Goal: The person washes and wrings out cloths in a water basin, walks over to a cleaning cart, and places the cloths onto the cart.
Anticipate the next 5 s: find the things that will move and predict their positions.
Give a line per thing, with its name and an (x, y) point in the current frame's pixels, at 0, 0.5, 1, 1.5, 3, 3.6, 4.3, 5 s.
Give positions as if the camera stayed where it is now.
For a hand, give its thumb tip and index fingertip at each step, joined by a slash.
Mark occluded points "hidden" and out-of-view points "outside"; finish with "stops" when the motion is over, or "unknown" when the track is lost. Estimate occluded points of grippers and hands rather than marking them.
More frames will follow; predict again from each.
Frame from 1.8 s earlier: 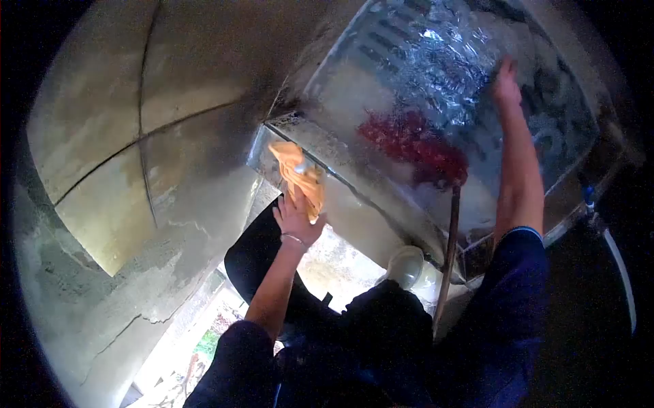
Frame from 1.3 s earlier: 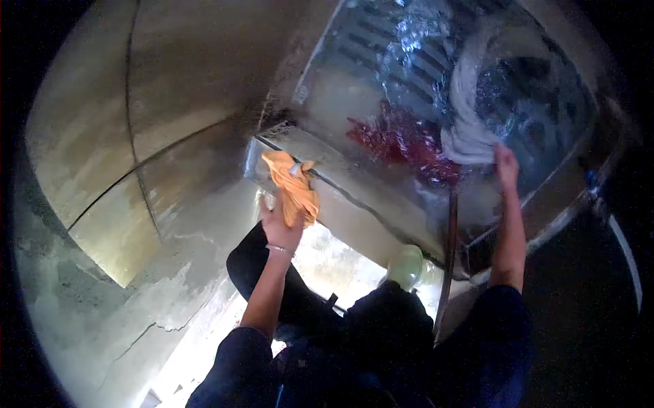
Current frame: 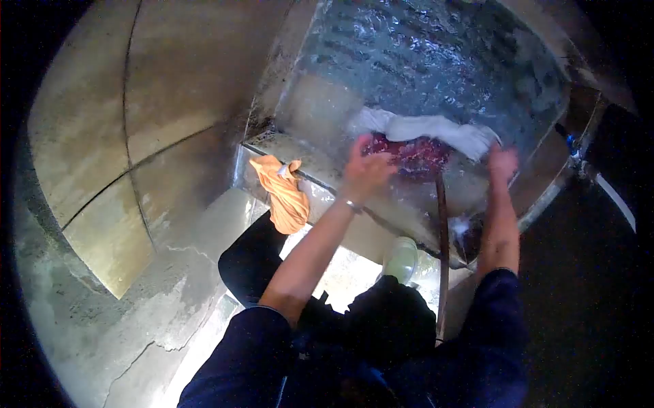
pale gray-green cloth: (429, 130) (391, 138) (343, 154) (420, 127) (432, 105) (381, 158) (398, 169) (389, 142)
left hand: (377, 167)/(368, 143) (377, 150)/(385, 159) (357, 144)/(368, 142) (326, 164)/(314, 155) (334, 143)/(317, 132) (367, 135)/(382, 138) (349, 177)/(389, 163) (402, 186)/(387, 149)
right hand: (494, 144)/(510, 148) (365, 206)/(366, 183) (349, 146)/(352, 139) (514, 167)/(515, 176) (489, 147)/(494, 139) (381, 226)/(380, 213) (406, 144)/(379, 135) (374, 127)/(378, 117)

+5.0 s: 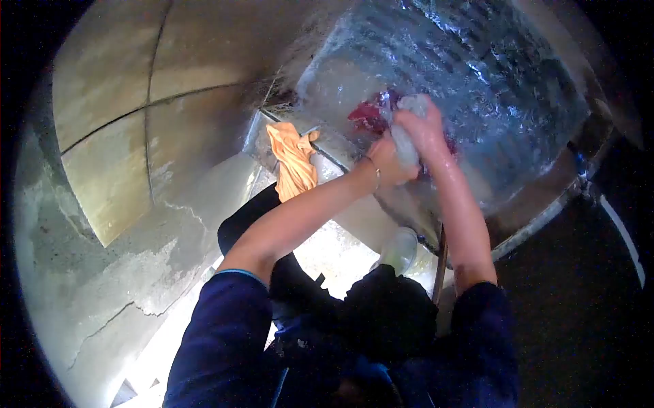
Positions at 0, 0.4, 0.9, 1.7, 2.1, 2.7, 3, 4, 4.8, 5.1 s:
orange cloth: (293, 161) (293, 161) (293, 161) (293, 161) (293, 161) (285, 213) hidden (331, 326) (187, 318) (170, 314)
pale gray-green cloth: (408, 131) (402, 151) (420, 206) (368, 145) (255, 207) (229, 310) (218, 298) (297, 370) (165, 346) (159, 319)
left hand: (417, 173)/(406, 136) (404, 174)/(398, 148) (419, 217)/(430, 189) (370, 172)/(343, 144) (239, 237)/(228, 218) (221, 329)/(220, 318) (212, 320)/(214, 311) (289, 385)/(291, 381) (170, 357)/(167, 354) (162, 333)/(156, 327)
right hand: (398, 111)/(403, 103) (447, 129)/(425, 112) (465, 132)/(453, 123) (352, 119)/(353, 115) (320, 189)/(312, 161) (276, 233)/(282, 207) outside (328, 346)/(329, 343) (184, 330)/(177, 322) (167, 323)/(162, 314)

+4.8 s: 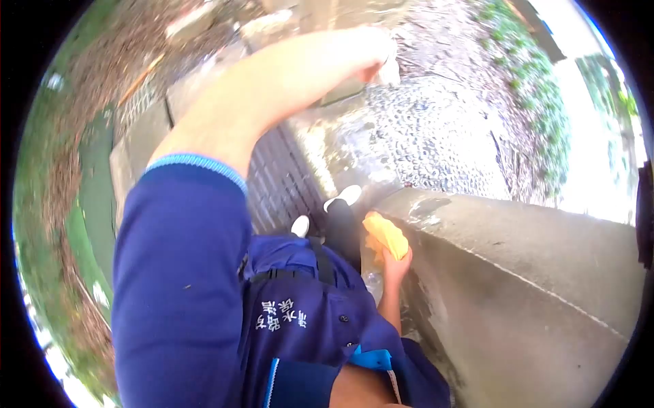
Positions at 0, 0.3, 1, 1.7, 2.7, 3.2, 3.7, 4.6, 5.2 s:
orange cloth: (386, 236) (411, 179) (464, 155) (502, 195) (497, 248) (527, 277) (534, 289) (542, 306) (555, 303)
pale gray-green cloth: (387, 67) (437, 111) (453, 64) (528, 119) hidden hidden (594, 267) (583, 282) (577, 278)
left hand: (362, 74)/(377, 67) (416, 108)/(434, 99) (446, 67)/(446, 61) (528, 113)/(525, 113) (610, 216)/(613, 216) (608, 239)/(610, 239) (595, 263)/(592, 266) (583, 281)/(581, 282) (578, 278)/(576, 278)
right hand: (385, 247)/(403, 242) (415, 183)/(429, 182) (490, 170)/(487, 158) (514, 205)/(511, 199) (503, 250)/(499, 250) (531, 274)/(527, 278) (540, 275)/(536, 277) (548, 288)/(544, 291) (557, 303)/(555, 306)

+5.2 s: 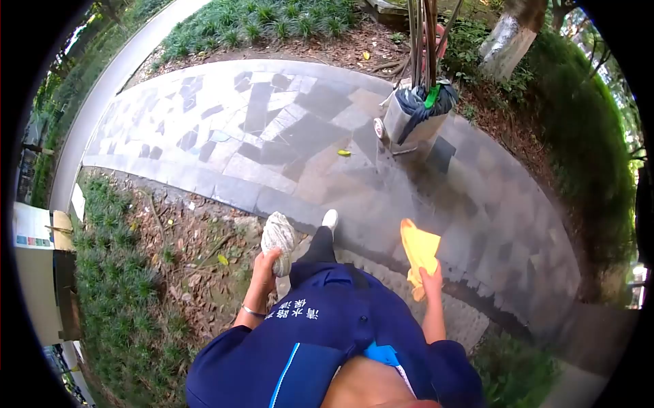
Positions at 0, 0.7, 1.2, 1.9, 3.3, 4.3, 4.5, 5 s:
orange cloth: (419, 256) (427, 188) (428, 150) (401, 161) (412, 120) (328, 39) (332, 39) (356, 33)
pale gray-green cloth: (277, 241) (389, 85) (405, 88) hidden hidden hidden hidden hidden
left hand: (276, 250)/(283, 244) (388, 90)/(382, 82) (408, 96)/(404, 84) (403, 103)/(409, 99) (404, 101)/(398, 120) (324, 43)/(328, 44) (329, 44)/(332, 44) (332, 32)/(336, 34)
right hand: (422, 270)/(434, 260) (411, 217)/(418, 215) (430, 155)/(435, 161) (401, 160)/(407, 168) (428, 122)/(414, 121) (328, 39)/(335, 41) (324, 42)/(335, 38) (366, 32)/(366, 34)

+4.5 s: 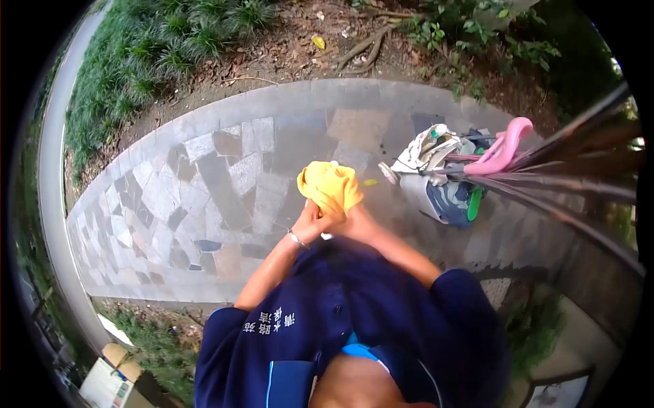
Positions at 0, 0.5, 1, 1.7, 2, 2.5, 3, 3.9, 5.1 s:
orange cloth: (330, 188) (361, 130) (341, 105) (409, 149) (418, 177) (420, 187) (433, 152) (439, 144) (434, 142)
left hand: (337, 217)/(330, 188) (316, 159)/(315, 136) (283, 59)/(284, 48) (433, 108)/(435, 116) (436, 156)/(433, 158) (413, 164)/(413, 163) (440, 168)/(442, 167) (449, 173)/(452, 169) (454, 172)/(458, 172)
right hand: (328, 225)/(335, 185) (385, 130)/(380, 126) (369, 148)/(364, 141) (368, 230)/(370, 231) (385, 232)/(392, 244) (425, 240)/(430, 252) (469, 199)/(463, 198) (422, 144)/(435, 144) (447, 172)/(452, 183)

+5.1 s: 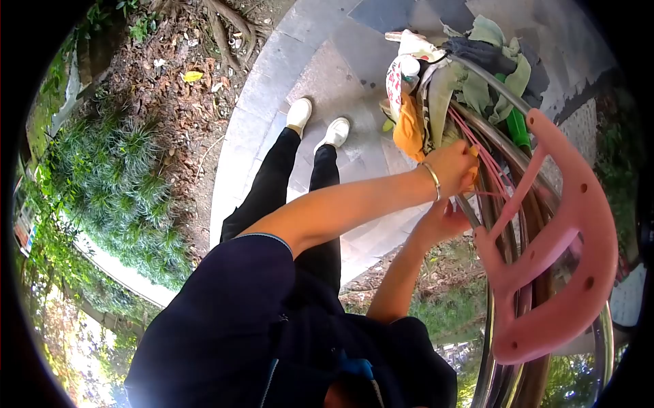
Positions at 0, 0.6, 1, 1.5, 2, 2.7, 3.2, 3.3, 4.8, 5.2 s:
orange cloth: (411, 131) (378, 91) (416, 162) (436, 163) (434, 167) (424, 148) (428, 142) (428, 142) (432, 153) (432, 153)
left hand: (468, 176)/(474, 167) (282, 14)/(281, 8) (356, 259)/(353, 252) (415, 167)/(421, 158) (471, 180)/(467, 145) (402, 124)/(408, 128) (405, 128)/(388, 115) (408, 126)/(391, 120) (189, 171)/(193, 167) (278, 121)/(280, 112)
right hand: (454, 191)/(471, 198) (457, 189)/(465, 198) (356, 243)/(361, 228) (468, 195)/(472, 184) (476, 165)/(478, 159) (459, 188)/(461, 192) (395, 192)/(403, 186) (402, 172)/(404, 164) (374, 277)/(373, 277) (394, 272)/(400, 265)

